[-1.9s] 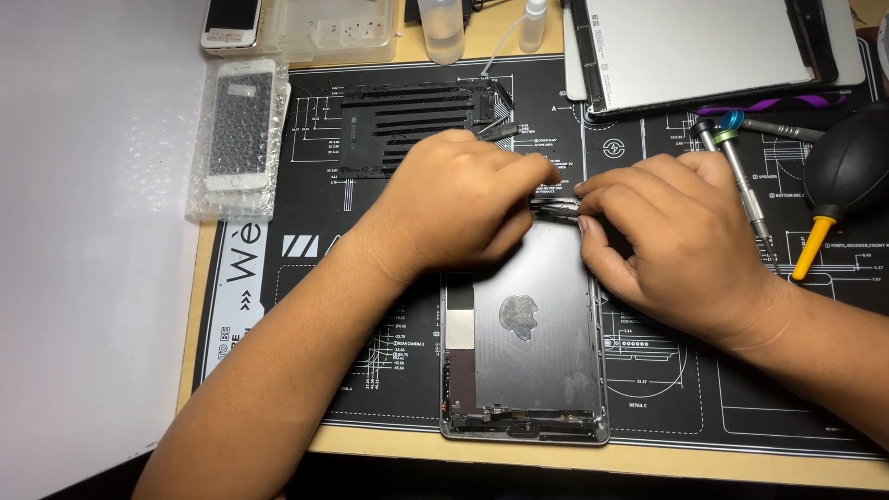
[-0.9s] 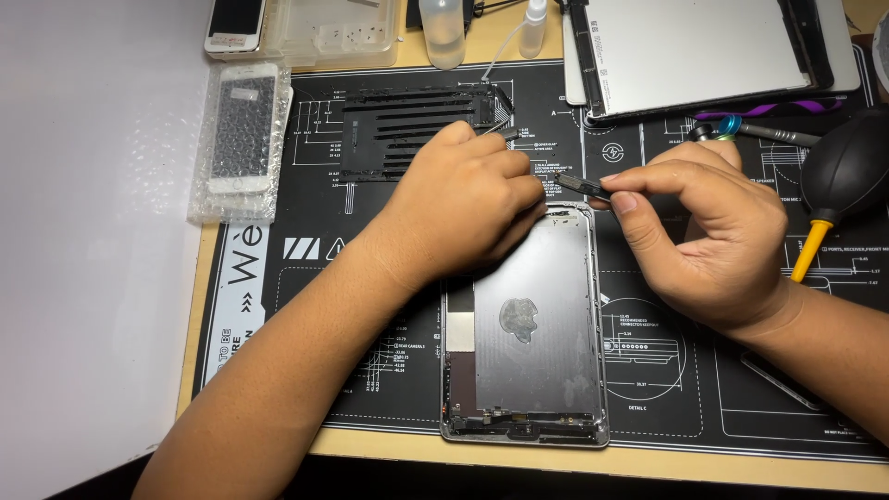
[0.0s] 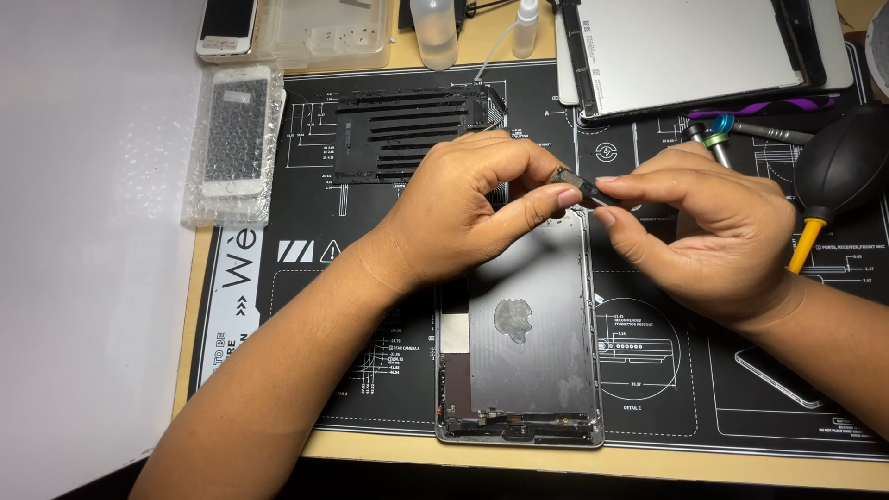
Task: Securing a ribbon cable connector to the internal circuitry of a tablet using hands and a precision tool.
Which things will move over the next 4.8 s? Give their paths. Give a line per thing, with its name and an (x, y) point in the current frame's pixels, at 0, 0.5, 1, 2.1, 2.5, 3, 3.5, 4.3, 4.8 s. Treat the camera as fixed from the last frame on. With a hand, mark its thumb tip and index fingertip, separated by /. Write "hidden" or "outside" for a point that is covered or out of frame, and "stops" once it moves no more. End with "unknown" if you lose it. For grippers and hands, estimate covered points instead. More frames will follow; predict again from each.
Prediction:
small black antenna module: (582, 187) (588, 182) (587, 192) (588, 204) (577, 206) (556, 215) stops
left hand: (570, 194)/(558, 199) (568, 197)/(576, 194) (574, 199)/(572, 187) (589, 223)/(574, 210) (570, 209)/(566, 194) (542, 212)/(521, 211) (539, 219)/(505, 215) (530, 220)/(512, 213) (530, 226)/(517, 213)
right hand: (596, 209)/(611, 185) (612, 197)/(617, 183) (624, 194)/(607, 183) (603, 216)/(608, 192) (606, 197)/(591, 192) (614, 181)/(599, 178) (583, 215)/(579, 200) (573, 215)/(578, 214) (572, 219)/(578, 224)

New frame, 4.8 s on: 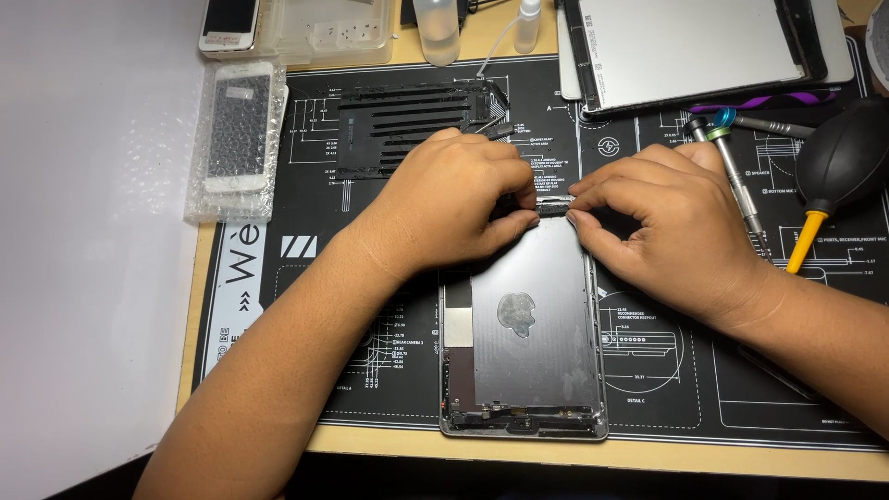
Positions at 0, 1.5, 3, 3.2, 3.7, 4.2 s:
small black antenna module: (553, 208) (545, 212) (601, 182) (585, 190) (573, 477) hidden
left hand: (532, 220)/(519, 208) (505, 200)/(522, 199) (503, 202)/(518, 199) (507, 200)/(515, 198) (521, 201)/(513, 200) (522, 201)/(512, 198)
right hand: (574, 213)/(580, 218) (559, 219)/(557, 204) (627, 180)/(600, 172) (609, 202)/(576, 186) (579, 453)/(591, 442) (567, 433)/(604, 432)

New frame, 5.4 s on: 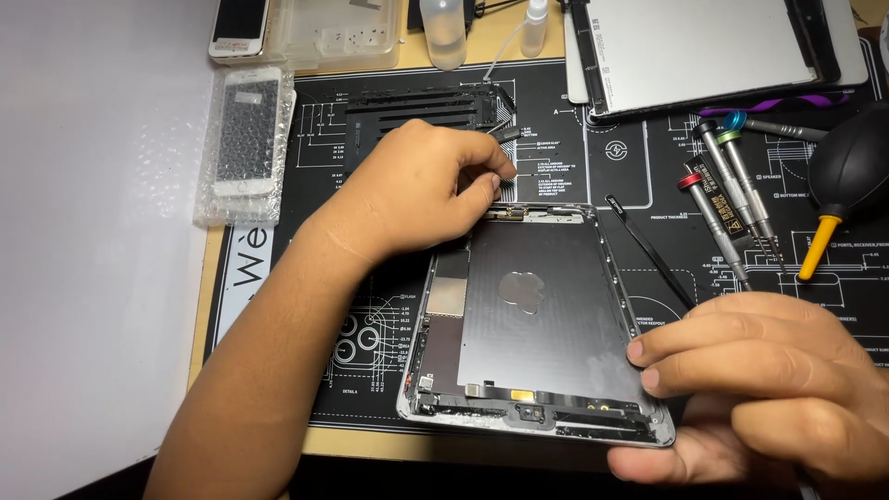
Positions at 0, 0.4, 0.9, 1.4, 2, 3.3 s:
small black antenna module: hidden hidden hidden hidden (629, 454) (590, 243)
left hand: (485, 183)/(509, 183) (479, 177)/(497, 178) (471, 176)/(497, 177) (477, 200)/(497, 204) (512, 214)/(482, 212) (571, 247)/(566, 205)
right hand: (617, 474)/(743, 434) (607, 482)/(742, 439) (596, 488)/(705, 449) (593, 483)/(688, 442) (575, 464)/(627, 409) (609, 260)/(582, 235)

